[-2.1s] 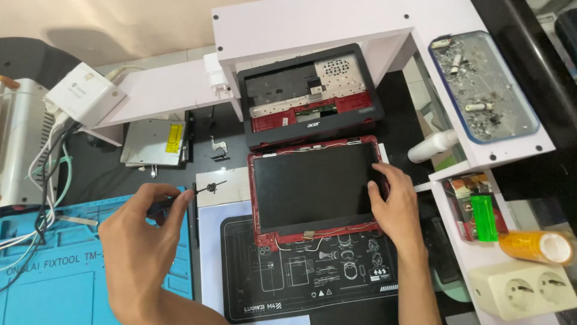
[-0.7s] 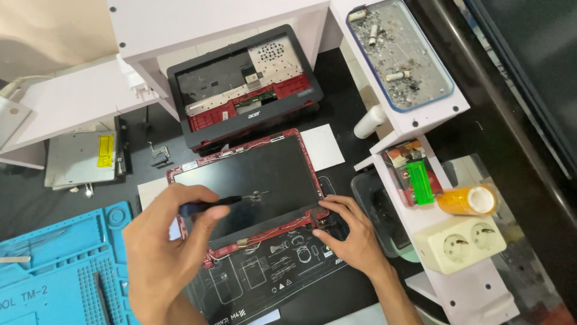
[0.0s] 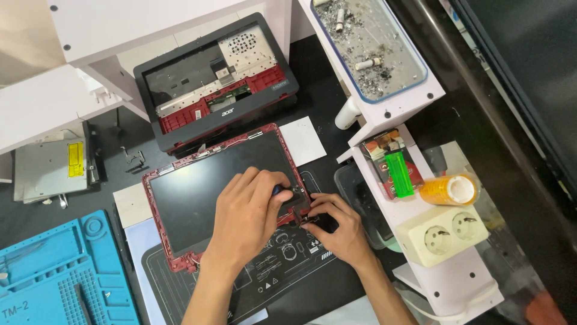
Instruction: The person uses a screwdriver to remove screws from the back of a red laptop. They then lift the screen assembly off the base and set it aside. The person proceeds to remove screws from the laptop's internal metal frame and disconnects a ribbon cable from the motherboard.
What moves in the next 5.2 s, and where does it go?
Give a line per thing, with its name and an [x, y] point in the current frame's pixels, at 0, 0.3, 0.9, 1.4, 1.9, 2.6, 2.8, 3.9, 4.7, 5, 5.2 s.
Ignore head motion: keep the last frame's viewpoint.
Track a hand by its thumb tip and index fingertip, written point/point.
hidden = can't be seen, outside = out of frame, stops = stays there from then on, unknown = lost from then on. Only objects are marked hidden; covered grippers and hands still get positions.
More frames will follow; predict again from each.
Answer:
screwdriver with dark blue handle: [285, 191] [284, 192] [288, 197] [302, 198] hidden hidden hidden hidden hidden hidden hidden
left hand: [291, 190]/[281, 186] [290, 190]/[280, 186] [297, 196]/[286, 193] [313, 199]/[298, 197] [324, 164]/[300, 178] [359, 185]/[347, 183] [354, 184]/[344, 181] [310, 207]/[315, 185] [290, 209]/[297, 190] [291, 211]/[300, 190] [280, 222]/[300, 187]
right hand: [306, 227]/[312, 215] [306, 226]/[312, 215] [306, 227]/[311, 215] [306, 227]/[312, 216] [309, 226]/[316, 219] [314, 225]/[317, 203] [311, 224]/[317, 211] [311, 226]/[316, 215] stops

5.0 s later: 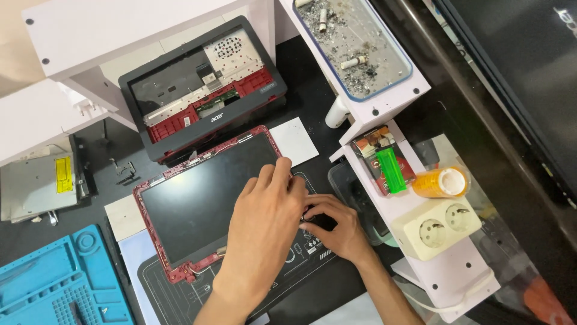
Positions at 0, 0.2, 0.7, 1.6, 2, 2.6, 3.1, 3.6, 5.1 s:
left hand: [282, 213]/[290, 191] [272, 225]/[290, 188] [275, 220]/[284, 191] [264, 218]/[281, 185] [279, 204]/[269, 201] [273, 213]/[267, 207] [286, 214]/[282, 211] [267, 217]/[276, 207] [292, 216]/[298, 202]
right hand: [302, 226]/[309, 216] [304, 227]/[309, 216] [303, 226]/[309, 216] [300, 229]/[306, 218] [310, 213]/[311, 196] [317, 207]/[311, 204] [308, 214]/[299, 201] [303, 227]/[305, 201] [308, 224]/[310, 211]

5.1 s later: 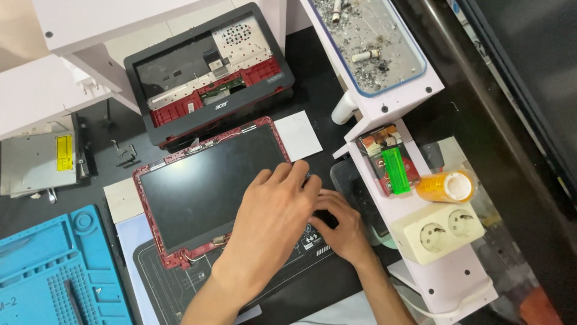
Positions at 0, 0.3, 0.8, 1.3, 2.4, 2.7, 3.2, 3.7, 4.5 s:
screwdriver with dark blue handle: hidden hidden hidden hidden hidden hidden hidden [274, 202] [246, 204]
left hand: [296, 209]/[303, 196] [295, 208]/[301, 195] [285, 226]/[298, 201] [287, 226]/[298, 200] [284, 227]/[295, 202] [281, 225]/[290, 201] [288, 207]/[283, 201] [273, 207]/[257, 204] [241, 209]/[222, 211]
right hand: [310, 219]/[314, 207] [311, 218]/[313, 207] [311, 218]/[313, 207] [312, 217]/[313, 205] [311, 219]/[311, 208] [309, 219]/[313, 209] [309, 220]/[315, 210] [314, 211]/[314, 196] [310, 196]/[313, 189]

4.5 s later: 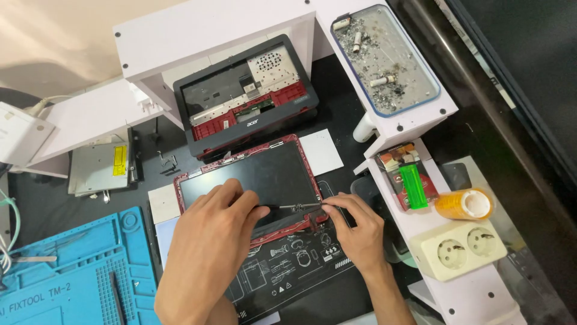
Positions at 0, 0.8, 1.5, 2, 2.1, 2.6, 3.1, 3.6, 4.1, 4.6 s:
screwdriver with dark blue handle: [270, 208] [285, 218] hidden hidden hidden hidden hidden hidden hidden [293, 211]
left hand: [265, 212]/[249, 213] [283, 220]/[275, 220] [299, 234]/[311, 215] [301, 232]/[310, 217] [301, 234]/[308, 222] [287, 230]/[297, 216] [288, 232]/[296, 203] [286, 230]/[289, 215] [287, 244]/[299, 215] [285, 219]/[279, 211]
right hand: [327, 207]/[330, 200] [312, 243]/[314, 209] [322, 233]/[321, 219] [323, 232]/[324, 224] [322, 232]/[323, 225] [324, 233]/[322, 224] [323, 233]/[322, 223] [322, 236]/[320, 226] stops

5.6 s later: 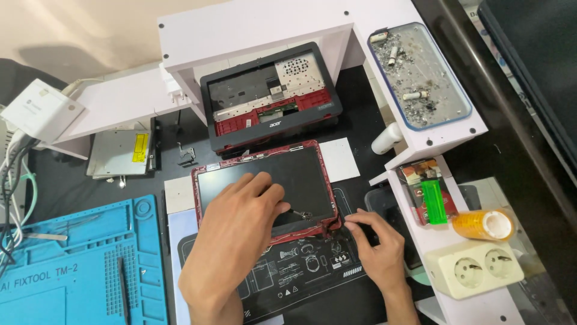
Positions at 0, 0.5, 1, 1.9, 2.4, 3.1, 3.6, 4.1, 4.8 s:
screwdriver with dark blue handle: [284, 208] [299, 213] [242, 195] [106, 208] [104, 206] [97, 210] [86, 194] [165, 219] [185, 218]
small metal laptop hinge: [327, 229] [327, 225] [328, 225] [192, 151] [180, 139] [184, 150] stops
left hand: [284, 207]/[273, 208] [298, 212]/[288, 211] [233, 191]/[223, 194] [76, 217]/[76, 225] [75, 215]/[76, 227] [70, 221]/[67, 228] [69, 209]/[69, 225] [160, 226]/[157, 233] [201, 227]/[186, 228]
right hand: [349, 224]/[352, 218] [325, 231]/[330, 205] [332, 226]/[336, 207] [195, 142]/[193, 140] [188, 136]/[181, 129] [189, 183]/[186, 167] [308, 173]/[310, 154] [321, 166]/[317, 150] [336, 160]/[325, 151]

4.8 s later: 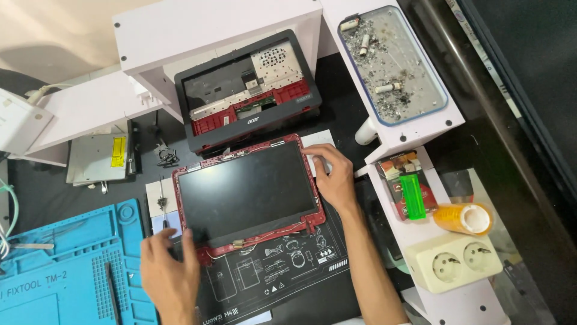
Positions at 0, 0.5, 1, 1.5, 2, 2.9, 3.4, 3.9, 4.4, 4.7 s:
screwdriver with dark blue handle: [166, 226] [164, 224] [158, 227] [224, 207] [301, 160] [320, 174] hidden hidden hidden hidden
left hand: [183, 234]/[168, 235] [175, 236]/[152, 236] [161, 244]/[154, 251] [221, 206]/[210, 197] [307, 174]/[297, 167] [323, 186]/[316, 174] [325, 190]/[318, 176] [341, 190]/[320, 189] [322, 209]/[334, 180] [342, 200]/[332, 175]
right hand: [318, 159]/[306, 150] [312, 159]/[304, 150] [311, 159]/[304, 151] [315, 154]/[308, 151] [310, 160]/[307, 151] [302, 164]/[299, 153] [301, 166]/[300, 153] [306, 163]/[302, 154] [306, 158]/[305, 149] [306, 157]/[305, 149]

